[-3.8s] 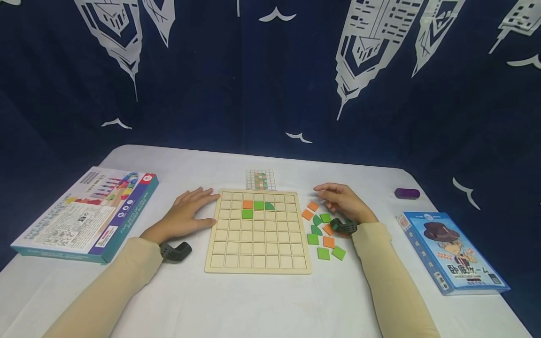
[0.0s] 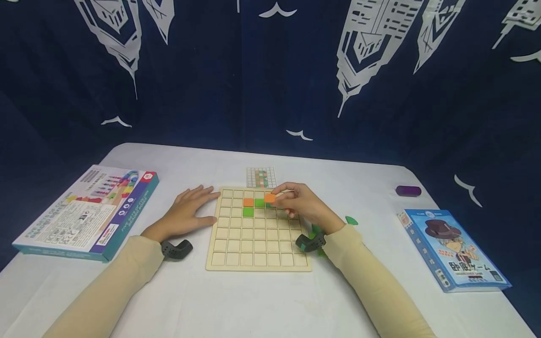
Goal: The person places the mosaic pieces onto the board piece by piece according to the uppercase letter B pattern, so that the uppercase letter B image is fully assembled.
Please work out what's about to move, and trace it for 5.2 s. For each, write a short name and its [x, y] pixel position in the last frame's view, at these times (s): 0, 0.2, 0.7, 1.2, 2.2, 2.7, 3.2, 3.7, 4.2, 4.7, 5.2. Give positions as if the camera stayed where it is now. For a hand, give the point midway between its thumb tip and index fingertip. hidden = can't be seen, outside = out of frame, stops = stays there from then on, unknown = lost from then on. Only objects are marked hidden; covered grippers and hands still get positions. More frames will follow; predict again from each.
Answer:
orange square tile: [270, 198] [262, 202] [253, 206] [251, 213] [249, 223] stops
right hand: [278, 200] [271, 203] [262, 209] [261, 215] [257, 224] [257, 224] [256, 223] [256, 222] [272, 218] [304, 210] [328, 201]

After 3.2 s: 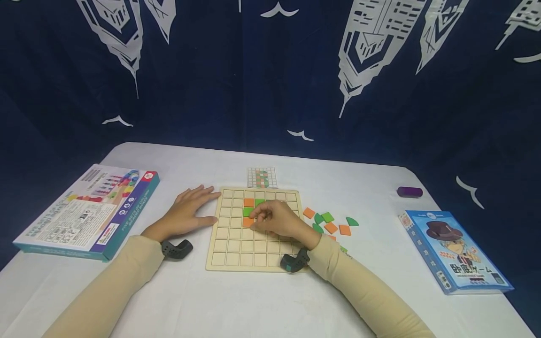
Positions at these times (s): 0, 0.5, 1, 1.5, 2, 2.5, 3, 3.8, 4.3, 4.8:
light green square tile: [328, 217] [328, 217] [328, 217] [328, 217] [328, 217] [328, 217] [328, 217] [328, 217] [327, 214] [319, 208]
right hand: [257, 224] [257, 223] [272, 218] [304, 210] [329, 202] [336, 204] [338, 212] [336, 219] [337, 216] [328, 211]

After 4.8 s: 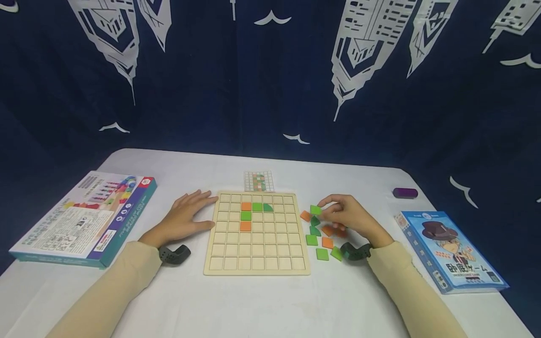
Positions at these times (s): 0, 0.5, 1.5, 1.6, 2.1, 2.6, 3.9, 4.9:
light green square tile: [315, 210] [296, 214] [261, 220] [260, 222] [258, 226] stops
right hand: [325, 213] [305, 218] [270, 222] [269, 224] [267, 227] [266, 228] [301, 213] [319, 223]

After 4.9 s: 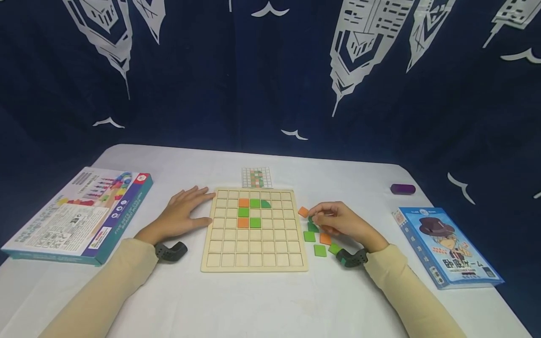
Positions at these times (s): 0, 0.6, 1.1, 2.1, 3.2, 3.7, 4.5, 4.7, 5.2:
dark green quarter-circle tile: [312, 227] [312, 227] [312, 226] [309, 225] [277, 222] [268, 222] stops
right hand: [317, 219] [317, 227] [317, 228] [318, 224] [286, 220] [276, 219] [274, 220] [274, 219] [282, 211]

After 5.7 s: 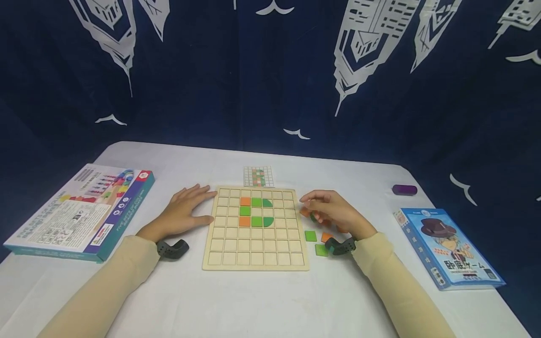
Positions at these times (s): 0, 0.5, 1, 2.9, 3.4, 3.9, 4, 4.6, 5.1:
orange square tile: [305, 212] [305, 212] [305, 211] [305, 200] [289, 202] [278, 207] [276, 208] [268, 211] [268, 211]
right hand: [309, 204] [316, 204] [312, 212] [313, 203] [298, 204] [286, 209] [284, 210] [277, 212] [278, 213]

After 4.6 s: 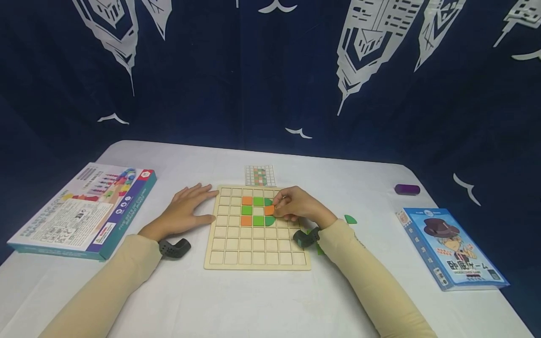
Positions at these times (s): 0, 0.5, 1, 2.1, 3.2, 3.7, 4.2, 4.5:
light green square tile: [312, 236] [312, 236] [312, 236] [312, 236] [312, 236] [313, 234] [308, 228] [295, 227]
right hand: [279, 212] [280, 213] [285, 210] [320, 226] [323, 238] [323, 237] [319, 231] [306, 230]

